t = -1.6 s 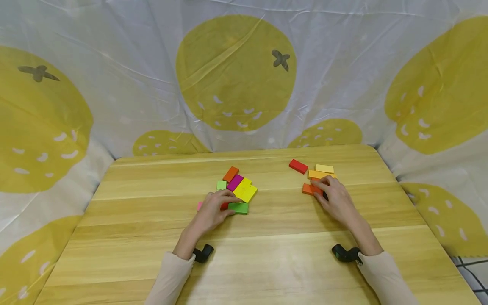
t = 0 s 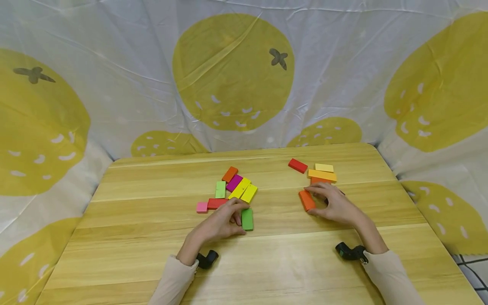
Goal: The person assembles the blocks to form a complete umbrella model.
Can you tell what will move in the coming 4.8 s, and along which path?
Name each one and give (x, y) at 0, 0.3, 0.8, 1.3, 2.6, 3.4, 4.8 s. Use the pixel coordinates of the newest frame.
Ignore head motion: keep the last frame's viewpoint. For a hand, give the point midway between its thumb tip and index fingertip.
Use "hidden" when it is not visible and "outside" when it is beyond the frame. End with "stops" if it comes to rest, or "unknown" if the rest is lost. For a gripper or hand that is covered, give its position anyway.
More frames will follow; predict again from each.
green block: (247, 219) (247, 220) (249, 220) (251, 220) (258, 220) (277, 209) (279, 209)
orange block: (307, 200) (306, 203) (304, 204) (303, 204) (299, 204) (284, 186) (275, 190)
left hand: (243, 221) (243, 221) (245, 221) (248, 221) (254, 221) (273, 211) (272, 211)
right hand: (302, 201) (301, 204) (299, 206) (297, 205) (294, 206) (279, 186) (272, 188)

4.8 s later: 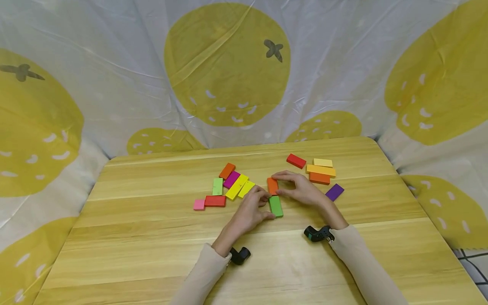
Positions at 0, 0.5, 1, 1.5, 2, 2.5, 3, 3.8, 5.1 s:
orange block: (319, 178) (319, 178) (319, 178) (319, 178) (319, 178) (319, 181) (315, 185) (311, 188) (288, 178)
right hand: (269, 185) (268, 186) (268, 188) (292, 179) (313, 179) (311, 181) (308, 183) (307, 188) (283, 179)

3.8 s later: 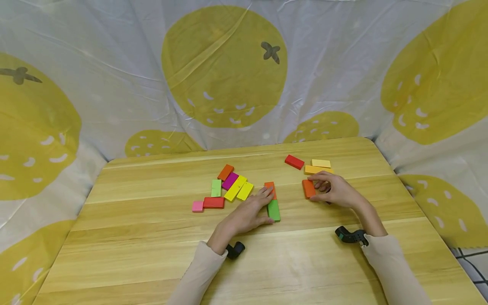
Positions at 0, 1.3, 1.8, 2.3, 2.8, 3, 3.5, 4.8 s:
orange block: (309, 189) (286, 179) (273, 174) (269, 177) (269, 178) (269, 178) (270, 179) hidden
right hand: (305, 189) (281, 180) (268, 175) (265, 177) (264, 178) (264, 179) (270, 176) (315, 176)

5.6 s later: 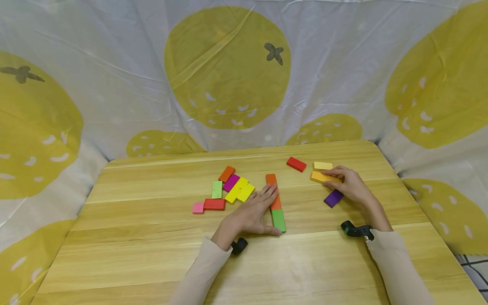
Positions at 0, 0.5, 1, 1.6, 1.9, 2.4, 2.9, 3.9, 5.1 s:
green block: (278, 221) (279, 225) hidden hidden hidden (280, 232) stops
long amber block: (325, 178) (314, 176) (293, 174) (285, 176) stops
right hand: (319, 178) (308, 175) (286, 174) (277, 176) (276, 177) (276, 177) (269, 186) (270, 200) (270, 200)

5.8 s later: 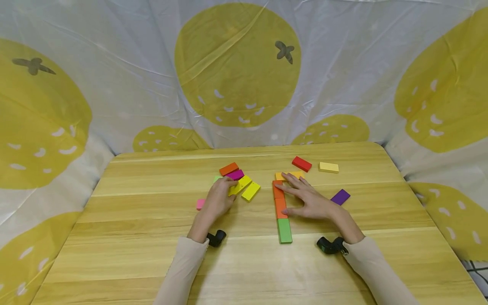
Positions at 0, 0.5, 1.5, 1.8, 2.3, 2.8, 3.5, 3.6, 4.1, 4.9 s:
long bright yellow block: (240, 185) (240, 185) (262, 173) (264, 173) (262, 177) stops
left hand: (232, 190) (232, 190) (252, 175) (255, 174) (253, 176) (254, 177) (256, 177) (259, 177) (275, 192) (275, 192)

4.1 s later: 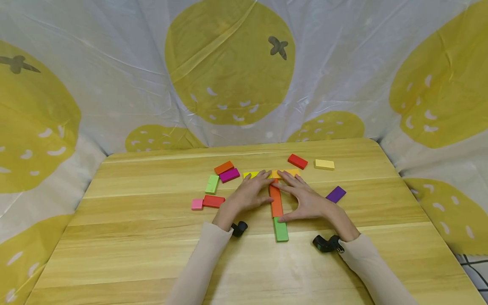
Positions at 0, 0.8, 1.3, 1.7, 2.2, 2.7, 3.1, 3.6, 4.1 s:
pale yellow block: (324, 164) (324, 164) (324, 164) (324, 164) (324, 163) (322, 167) (317, 173) (310, 179) (308, 173)
left hand: (270, 190) (270, 191) (274, 190) (281, 198) unknown

